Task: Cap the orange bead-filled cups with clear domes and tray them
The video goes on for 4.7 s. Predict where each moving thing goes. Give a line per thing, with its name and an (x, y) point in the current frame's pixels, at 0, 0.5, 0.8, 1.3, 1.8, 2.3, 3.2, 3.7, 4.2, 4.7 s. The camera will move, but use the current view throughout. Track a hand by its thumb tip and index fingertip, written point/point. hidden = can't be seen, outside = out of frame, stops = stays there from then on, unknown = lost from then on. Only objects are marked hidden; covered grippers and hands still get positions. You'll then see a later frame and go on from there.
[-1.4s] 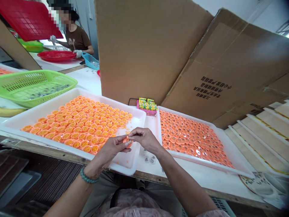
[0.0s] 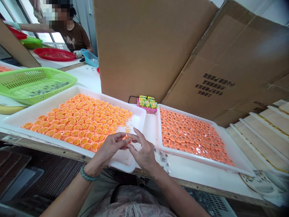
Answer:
right hand: (130, 144)/(134, 128) (128, 148)/(132, 129) (131, 145)/(136, 127) (129, 147)/(130, 135) (130, 143)/(126, 136) (130, 142)/(128, 135) (130, 143)/(125, 136) (130, 145)/(128, 136) (131, 144)/(130, 137) (130, 143)/(127, 136)

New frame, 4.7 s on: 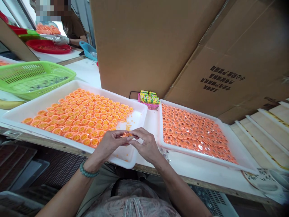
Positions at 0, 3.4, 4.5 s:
orange bead-filled cup: (128, 136) (228, 132) hidden
clear plastic dome: (128, 135) (229, 131) hidden
left hand: (132, 137)/(133, 134) (124, 129)/(120, 126) (107, 119)/(106, 117)
right hand: (130, 140)/(127, 133) (224, 129)/(226, 128) (121, 128)/(123, 123)

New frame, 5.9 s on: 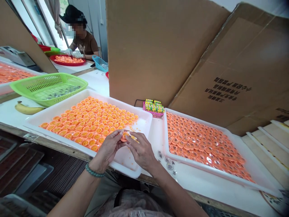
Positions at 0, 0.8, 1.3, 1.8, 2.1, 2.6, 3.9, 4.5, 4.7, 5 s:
orange bead-filled cup: (125, 136) (126, 137) (126, 140) (128, 142) (128, 142) (127, 141) (128, 141) (129, 139) stops
clear plastic dome: hidden hidden hidden hidden hidden (151, 152) (130, 136) stops
left hand: (125, 133)/(126, 132) (126, 134)/(125, 133) (126, 136)/(128, 137) (129, 136)/(131, 139) (131, 139)/(131, 137) (130, 136)/(130, 137) (134, 140)/(136, 136) (133, 139)/(134, 135) stops
right hand: (129, 146)/(125, 137) (132, 142)/(128, 136) (132, 143)/(131, 142) (132, 142)/(128, 139) (160, 146)/(156, 144) (152, 153)/(149, 153) (134, 136)/(129, 134) (132, 144)/(132, 131) stops

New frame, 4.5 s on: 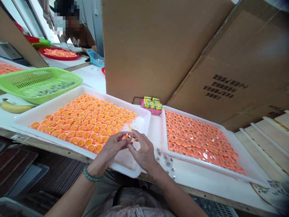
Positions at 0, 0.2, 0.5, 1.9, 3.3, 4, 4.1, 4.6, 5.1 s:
orange bead-filled cup: (128, 139) (128, 139) (129, 138) (127, 141) (173, 141) hidden hidden hidden hidden
clear plastic dome: (129, 137) (128, 137) (129, 136) (128, 139) (173, 140) hidden hidden hidden hidden
orange bead-filled cup: hidden hidden hidden hidden hidden (119, 137) (121, 138) (124, 135) (125, 137)
left hand: (132, 138)/(134, 134) (132, 138)/(133, 135) (132, 138)/(134, 133) (134, 144)/(131, 130) (128, 138)/(128, 132) (104, 126)/(104, 124) (104, 126)/(104, 124) (122, 133)/(124, 127) (123, 133)/(126, 131)
right hand: (131, 143)/(132, 130) (130, 143)/(132, 130) (131, 143)/(133, 130) (130, 139)/(128, 137) (173, 138)/(174, 142) (122, 140)/(116, 136) (123, 140)/(119, 137) (126, 138)/(122, 133) (139, 141)/(136, 140)

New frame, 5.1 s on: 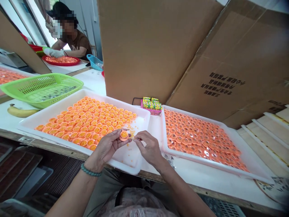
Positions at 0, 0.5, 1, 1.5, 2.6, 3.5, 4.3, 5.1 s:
clear plastic dome: hidden (150, 157) (150, 158) (150, 151) (133, 136) (135, 139) (132, 137) (127, 133)
left hand: (122, 132)/(125, 130) (127, 136)/(127, 135) (126, 134)/(127, 134) (126, 134)/(126, 133) (127, 134)/(127, 132) (128, 134)/(129, 132) (127, 134)/(129, 132) (129, 137)/(130, 129)
right hand: (137, 138)/(135, 138) (151, 159)/(149, 157) (152, 161)/(150, 162) (152, 152)/(151, 152) (136, 137)/(134, 131) (138, 137)/(140, 135) (133, 139)/(135, 137) (129, 135)/(128, 133)

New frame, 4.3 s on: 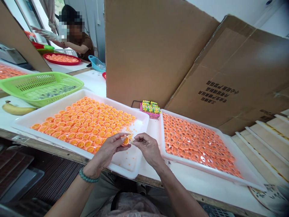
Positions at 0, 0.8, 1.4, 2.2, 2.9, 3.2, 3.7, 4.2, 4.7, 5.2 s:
orange bead-filled cup: (125, 142) (125, 139) (124, 139) (124, 140) (176, 144) (173, 147) hidden hidden hidden hidden
clear plastic dome: (132, 140) (127, 137) (124, 137) (126, 139) (176, 143) (173, 146) hidden hidden hidden hidden
orange bead-filled cup: hidden hidden hidden hidden hidden hidden (114, 143) (112, 144) (123, 137) (127, 138)
left hand: (127, 137)/(129, 135) (129, 140)/(129, 132) (129, 139)/(130, 135) (130, 142)/(126, 129) (137, 147)/(133, 137) (129, 140)/(127, 135) (103, 128)/(102, 126) (103, 128)/(104, 126) (122, 133)/(126, 131) (125, 135)/(127, 133)
right hand: (133, 143)/(134, 141) (129, 138)/(128, 136) (127, 144)/(124, 134) (130, 140)/(127, 132) (174, 142)/(174, 143) (174, 143)/(176, 147) (142, 140)/(139, 138) (114, 147)/(114, 142) (124, 140)/(122, 131) (133, 147)/(127, 137)

